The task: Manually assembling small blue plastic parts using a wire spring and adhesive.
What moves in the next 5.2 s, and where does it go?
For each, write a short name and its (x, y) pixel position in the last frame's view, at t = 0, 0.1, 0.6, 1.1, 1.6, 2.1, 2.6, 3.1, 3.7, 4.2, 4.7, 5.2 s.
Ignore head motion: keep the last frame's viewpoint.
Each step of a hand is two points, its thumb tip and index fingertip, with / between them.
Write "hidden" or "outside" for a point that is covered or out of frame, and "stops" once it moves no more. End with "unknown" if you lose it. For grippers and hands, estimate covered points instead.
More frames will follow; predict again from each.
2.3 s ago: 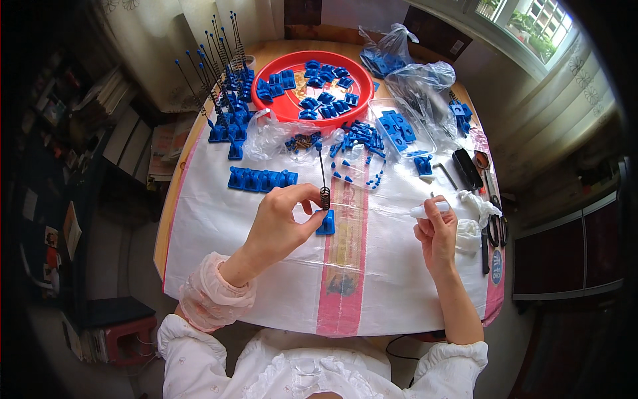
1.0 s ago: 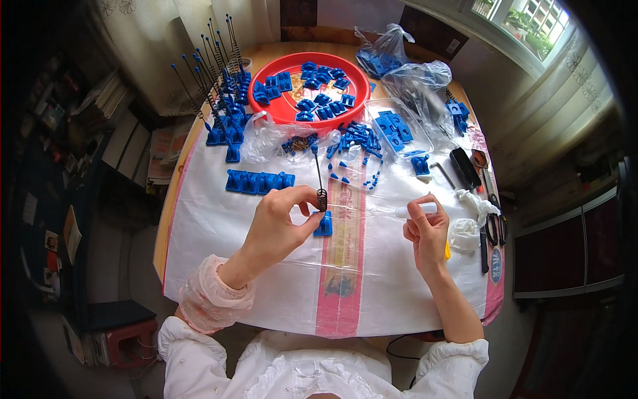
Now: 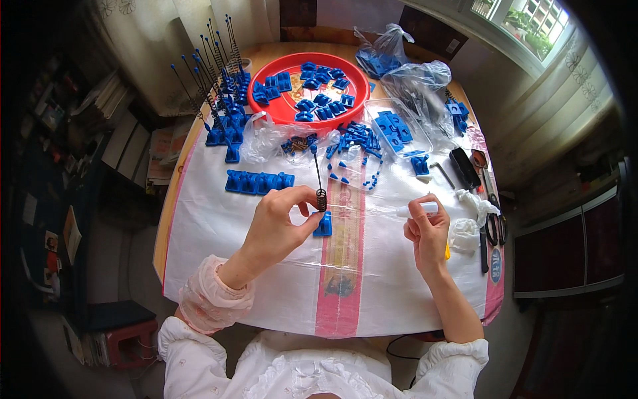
white glue bottle with thin nozzle: (418, 209) (418, 210) (418, 209) (419, 210) (419, 210) (419, 210) (419, 210) (437, 205) (420, 180) (410, 182) stops
left hand: (321, 215)/(324, 204) (321, 215)/(323, 204) (321, 215)/(323, 204) (320, 216)/(324, 204) (320, 216)/(324, 204) (321, 215)/(323, 204) (320, 216)/(324, 204) (322, 216)/(322, 206) (320, 216)/(322, 205) (322, 226)/(323, 217) (320, 228)/(324, 218) unknown
right hand: (411, 202)/(414, 210) (410, 202)/(414, 210) (409, 203)/(413, 211) (409, 204)/(413, 210) (409, 203)/(413, 211) (409, 203)/(413, 209) (409, 204)/(413, 212) (433, 196)/(435, 205) (412, 170)/(419, 179) (399, 177)/(407, 184) (396, 177)/(403, 184) (394, 178)/(401, 185)

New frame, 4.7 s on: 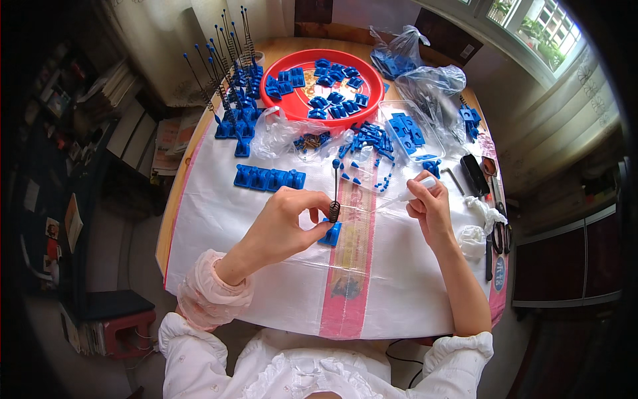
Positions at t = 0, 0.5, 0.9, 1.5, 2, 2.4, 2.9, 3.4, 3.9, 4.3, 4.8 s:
white glue bottle with thin nozzle: (421, 187) (420, 187) (420, 187) (429, 196) (424, 203) (427, 201) (427, 200) (435, 198) (484, 171) (472, 166) (462, 182)
right hand: (409, 181)/(415, 188) (406, 182)/(413, 188) (406, 181)/(414, 189) (416, 190)/(423, 195) (413, 196)/(418, 199) (416, 193)/(422, 197) (415, 193)/(420, 198) (429, 190)/(432, 196) (492, 171)/(487, 159) (471, 168)/(474, 154) (456, 183)/(463, 177)

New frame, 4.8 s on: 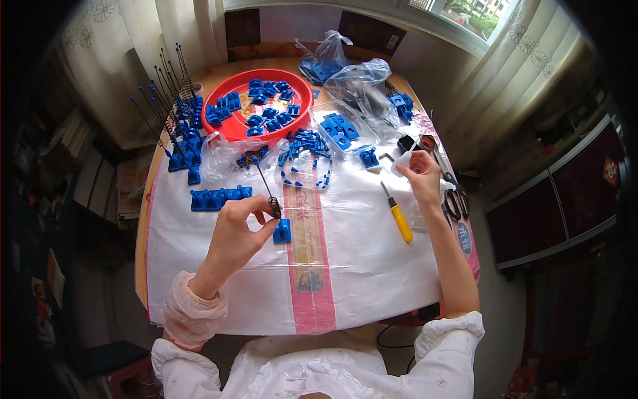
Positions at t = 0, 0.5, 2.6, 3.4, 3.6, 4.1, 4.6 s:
black wire spring with blue tip: (273, 202) (271, 204) (286, 204) (294, 200) (295, 198) stops
white glue bottle with thin nozzle: (403, 163) (392, 171) stops
left hand: (276, 222)/(276, 211) (274, 222)/(273, 213) (270, 221)/(266, 186) (269, 222)/(266, 185) (269, 223)/(266, 185) (267, 223)/(270, 186) (272, 223)/(278, 187)
right hand: (396, 165)/(403, 157) (388, 170)/(397, 163) (286, 222)/(287, 215) (289, 220)/(293, 214) (291, 219)/(294, 214) stops

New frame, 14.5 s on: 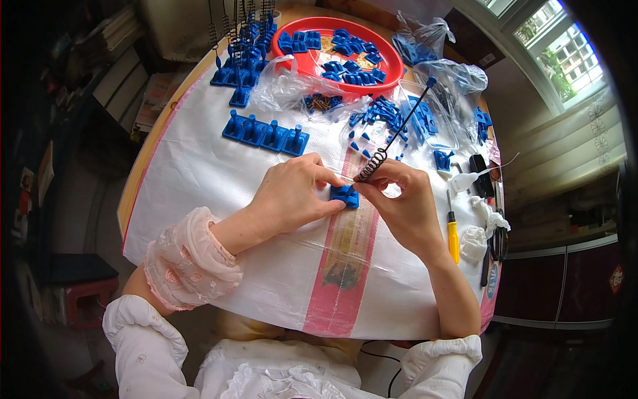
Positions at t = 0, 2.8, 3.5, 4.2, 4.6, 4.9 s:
black wire spring with blue tip: (375, 160) (375, 160) (374, 156) (339, 134) (331, 125) (341, 132)
blue plastic base with peg: (345, 197) hidden (345, 196) (335, 191) (332, 188) (338, 189)
right hand: (358, 187)/(359, 179) (358, 186)/(359, 180) (376, 177)/(376, 161) (372, 153)/(367, 145) (373, 146)/(369, 138) (373, 150)/(368, 144)

